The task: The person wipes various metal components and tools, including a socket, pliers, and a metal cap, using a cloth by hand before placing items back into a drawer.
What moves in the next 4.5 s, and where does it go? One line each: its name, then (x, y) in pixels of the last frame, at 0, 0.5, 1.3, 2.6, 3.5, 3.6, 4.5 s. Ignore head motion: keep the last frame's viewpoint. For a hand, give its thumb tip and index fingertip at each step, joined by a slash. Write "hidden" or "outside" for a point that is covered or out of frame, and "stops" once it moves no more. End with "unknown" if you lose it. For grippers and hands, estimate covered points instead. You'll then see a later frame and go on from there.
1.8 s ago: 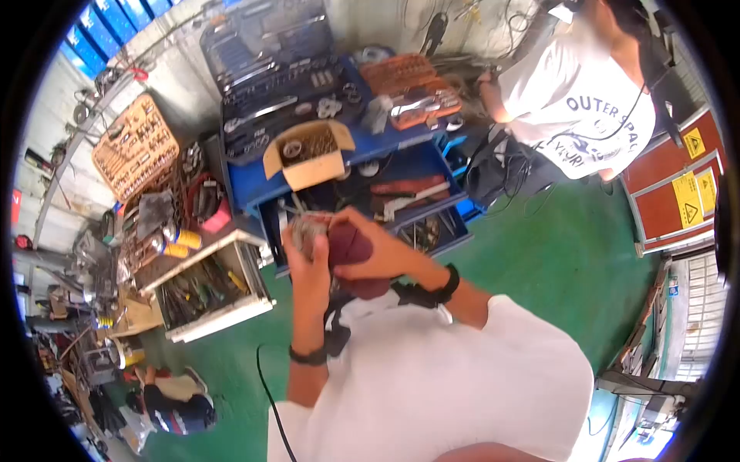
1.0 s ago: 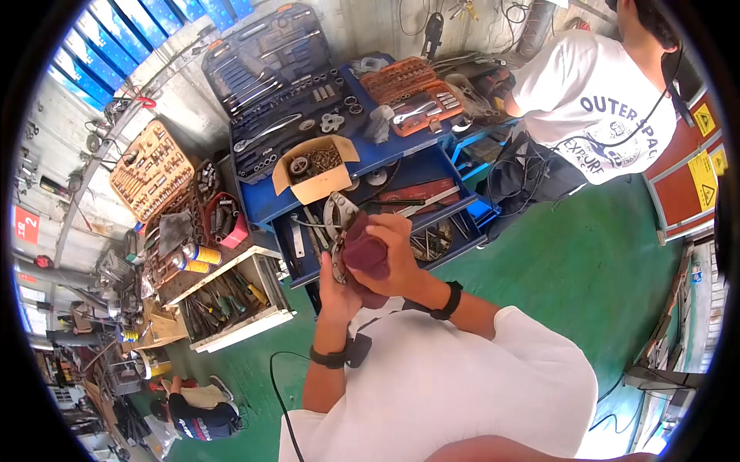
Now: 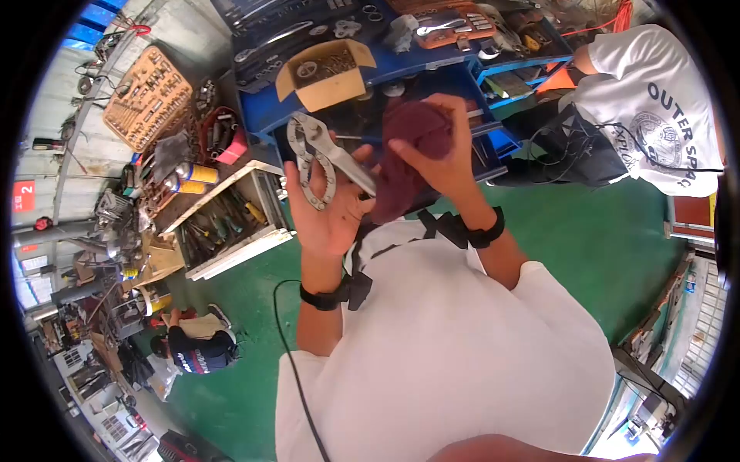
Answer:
silver oil filter pliers: (320, 156) (311, 175) (340, 159) (285, 165) (302, 170) (302, 169) (314, 200)
maroon cloth: (410, 148) (354, 186) (383, 171) (321, 148) (331, 182) (331, 175) (328, 188)
left hand: (291, 169)/(329, 138) (343, 204)/(329, 171) (346, 180)/(344, 151) (223, 167)/(287, 128) (307, 208)/(277, 139) (309, 205)/(277, 134) (305, 234)/(336, 214)
right hand: (393, 144)/(432, 100) (336, 175)/(313, 155) (371, 162)/(373, 128) (322, 144)/(317, 114) (329, 157)/(360, 135) (327, 156)/(357, 136) (309, 183)/(342, 163)

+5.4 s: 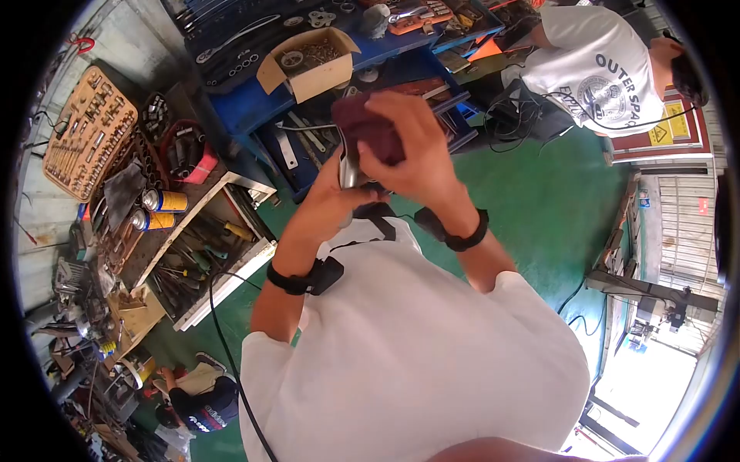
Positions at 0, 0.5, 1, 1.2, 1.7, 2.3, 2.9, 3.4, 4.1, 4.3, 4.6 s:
silver oil filter pliers: (348, 159) (349, 135) (326, 141) (328, 144) (306, 147) (305, 150) (301, 198) (307, 178) (271, 137) (271, 132) (256, 149)
maroon cloth: (369, 129) (371, 154) (361, 160) (374, 167) (359, 186) (351, 187) (323, 196) (315, 154) (346, 139) (365, 123) (335, 162)
left hand: (373, 194)/(373, 142) (373, 191)/(376, 147) (351, 195)/(354, 151) (355, 203)/(356, 160) (337, 194)/(335, 140) (338, 195)/(331, 143) (322, 210)/(319, 173) (332, 187)/(322, 155) (318, 177)/(296, 112) (315, 177)/(292, 108) (306, 188)/(274, 117)
right hand: (366, 144)/(377, 104) (362, 160)/(359, 136) (363, 179)/(355, 159) (375, 149)/(375, 122) (363, 161)/(357, 134) (356, 182)/(345, 159) (312, 185)/(303, 161) (323, 161)/(312, 134) (368, 143)/(356, 131) (362, 129)/(354, 101) (343, 170)/(336, 144)

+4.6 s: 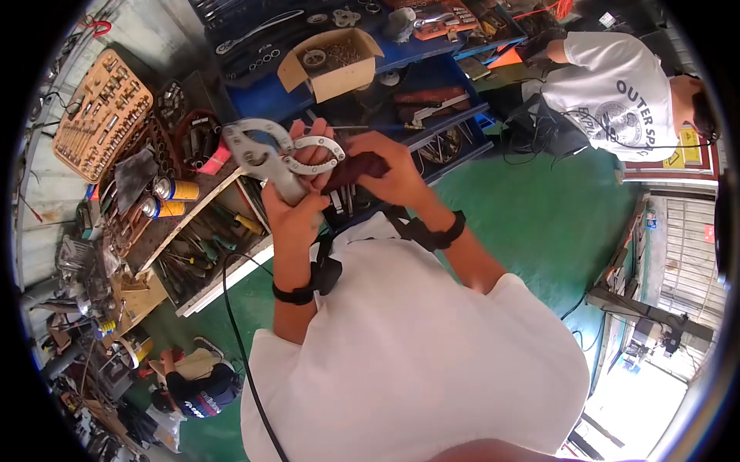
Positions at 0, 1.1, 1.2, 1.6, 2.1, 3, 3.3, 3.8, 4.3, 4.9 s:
silver oil filter pliers: (277, 156) (368, 195) (378, 201) (420, 214) (448, 192) (391, 139) (341, 143) (343, 194) (316, 152) (333, 122)
maroon cloth: (354, 171) (420, 195) (420, 184) (417, 189) (428, 178) (398, 166) (368, 165) (387, 139) (345, 202) (388, 134)
left hand: (325, 199)/(296, 124) (322, 216)/(337, 178) (328, 226)/(347, 191) (364, 236)/(386, 212) (371, 231)/(398, 195) (389, 160)/(403, 144) (338, 139)/(373, 135) (355, 154)/(387, 160) (315, 152)/(339, 161) (343, 153)/(322, 138)
right hand: (361, 180)/(356, 154) (423, 201)/(442, 160) (426, 195)/(442, 152) (407, 199)/(421, 155) (447, 161)/(441, 139) (381, 180)/(409, 137) (372, 199)/(382, 151) (386, 162)/(400, 118) (365, 218)/(341, 187) (388, 153)/(390, 126)

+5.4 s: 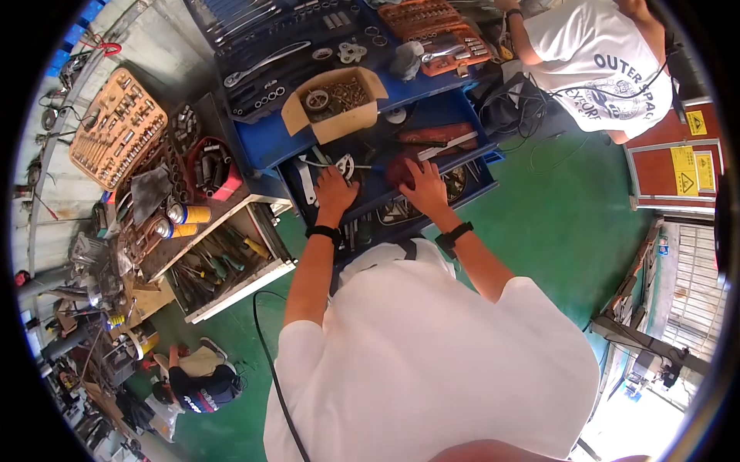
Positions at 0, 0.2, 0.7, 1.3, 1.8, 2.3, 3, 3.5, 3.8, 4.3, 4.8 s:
silver oil filter pliers: (341, 169) (343, 173) (353, 179) stops
maroon cloth: (400, 171) (392, 178) (365, 197) (296, 226) (304, 226) (306, 227) (307, 228) (347, 198) (344, 198) (310, 216) (333, 222)
round metal cap socket: (395, 115) (395, 115) (395, 115) (395, 115) (395, 115) (395, 118) (400, 126) (409, 168) (384, 190) (344, 215) (295, 205)
left hand: (355, 185)/(333, 170) (353, 185)/(331, 173) (354, 205)/(338, 171) (290, 222)/(265, 209) (314, 223)/(281, 219) (312, 228)/(303, 220) (315, 231)/(288, 222) (351, 222)/(325, 191) (305, 209)/(337, 177) (291, 236)/(316, 178) (264, 230)/(272, 180)
right hand: (402, 187)/(407, 160) (395, 195)/(395, 169) (368, 192)/(369, 169) (405, 166)/(403, 158) (396, 174)/(397, 165) (390, 128)/(407, 112) (394, 137)/(412, 121) (438, 170)/(389, 160) (398, 216)/(385, 169) (355, 246)/(357, 186) (417, 196)/(368, 188)

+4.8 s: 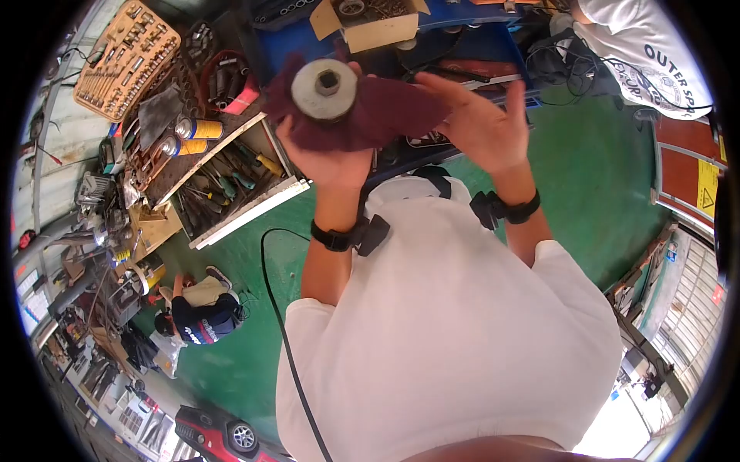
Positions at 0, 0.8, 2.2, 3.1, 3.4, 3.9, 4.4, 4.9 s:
maroon cloth: (368, 113) (335, 120) (355, 113) (374, 96) (370, 85) (382, 79) (392, 84) (409, 90)
round metal cap socket: (324, 90) (365, 99) (383, 99) (403, 103) (388, 102) (400, 99) (404, 103) (392, 100)
left hand: (282, 115)/(298, 62) (332, 138)/(338, 65) (389, 128)/(347, 66) (388, 97)/(357, 55) (367, 74)/(357, 64) (379, 72)/(377, 65) (394, 108)/(388, 81) (361, 84)/(399, 71)
right hand: (477, 90)/(411, 84) (417, 134)/(413, 100) (403, 170)/(378, 84) (395, 155)/(391, 67) (393, 150)/(396, 69) (387, 145)/(412, 63) (401, 162)/(422, 80) (426, 96)/(430, 95)

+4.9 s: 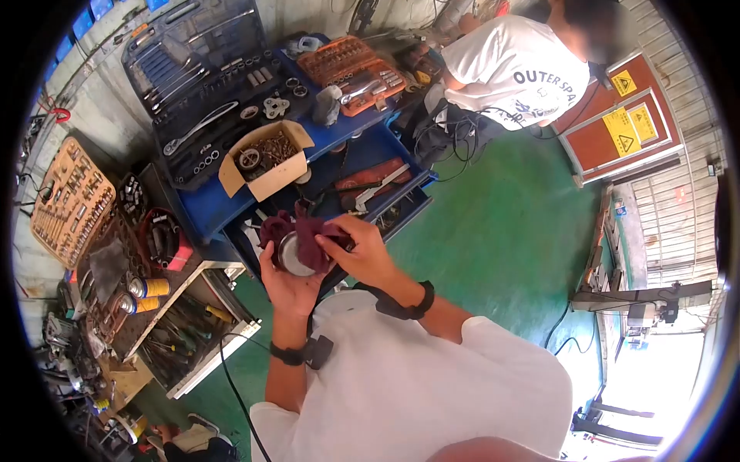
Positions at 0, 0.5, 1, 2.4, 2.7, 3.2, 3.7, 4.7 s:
maroon cloth: (308, 237) (299, 238) (304, 233) (364, 202) (366, 206) (351, 235) (340, 239) (333, 293)
round metal cap socket: (295, 254) (289, 255) (291, 253) (344, 237) (330, 235) (316, 250) (315, 260) (314, 306)
left hand: (270, 244)/(296, 221) (263, 251)/(284, 227) (296, 270)/(258, 224) (354, 274)/(319, 208) (345, 261)/(312, 214) (313, 262)/(306, 228) (323, 278)/(299, 233) (311, 324)/(306, 297)
right hand: (321, 239)/(325, 235) (313, 247)/(322, 227) (314, 263)/(305, 207) (340, 225)/(355, 201) (354, 205)/(376, 178) (330, 260)/(361, 201) (329, 267)/(326, 196) (322, 296)/(310, 276)

